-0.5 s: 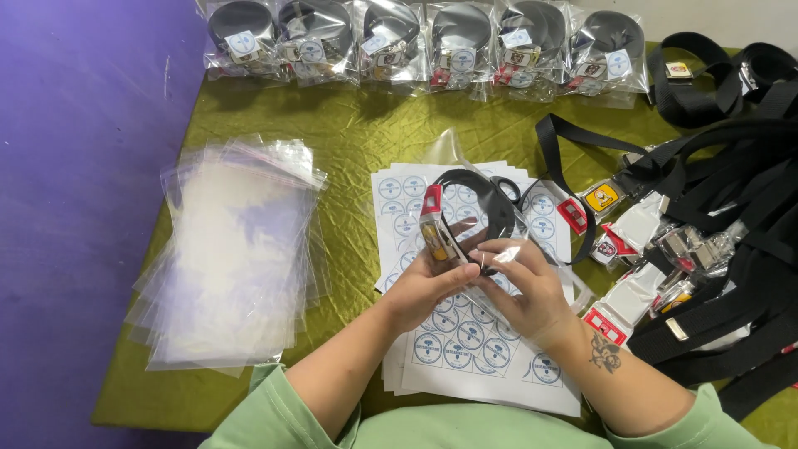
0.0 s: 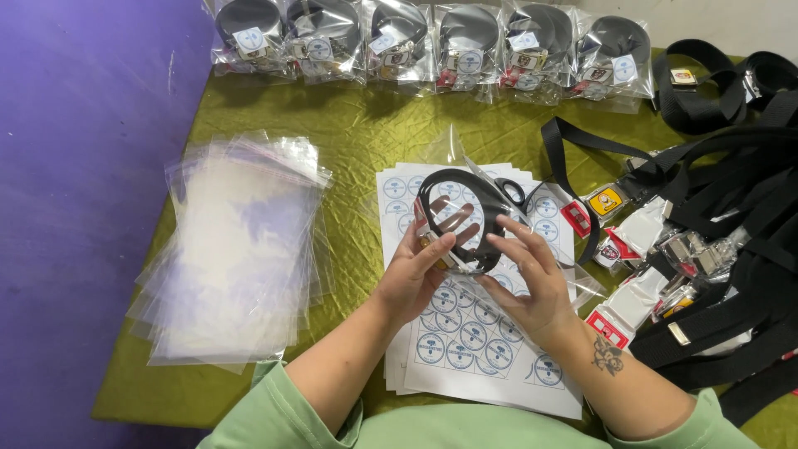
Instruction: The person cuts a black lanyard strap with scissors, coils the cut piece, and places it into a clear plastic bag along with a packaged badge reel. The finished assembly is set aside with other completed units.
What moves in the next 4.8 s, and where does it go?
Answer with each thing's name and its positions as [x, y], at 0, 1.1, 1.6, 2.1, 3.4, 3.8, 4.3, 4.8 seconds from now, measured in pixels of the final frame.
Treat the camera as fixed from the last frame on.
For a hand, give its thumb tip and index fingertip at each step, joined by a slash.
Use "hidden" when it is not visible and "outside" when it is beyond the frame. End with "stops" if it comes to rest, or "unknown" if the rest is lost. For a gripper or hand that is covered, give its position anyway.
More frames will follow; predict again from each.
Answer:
clear plastic bag with coiled black strap and buckle: [476, 228] [488, 231] [475, 220] [484, 219] [475, 230] [468, 197] [442, 182] [442, 182]
left hand: [457, 237]/[449, 201] [459, 237]/[457, 205] [404, 208]/[440, 196] [448, 230]/[451, 208] [401, 227]/[394, 219] [385, 213]/[388, 199] [437, 297]/[431, 270] [433, 300]/[431, 284]
right hand: [481, 270]/[489, 234] [482, 270]/[487, 243] [497, 262]/[500, 241] [511, 251]/[533, 206] [545, 214]/[519, 210] [586, 211]/[569, 179] [522, 242]/[507, 227] [517, 248]/[503, 225]

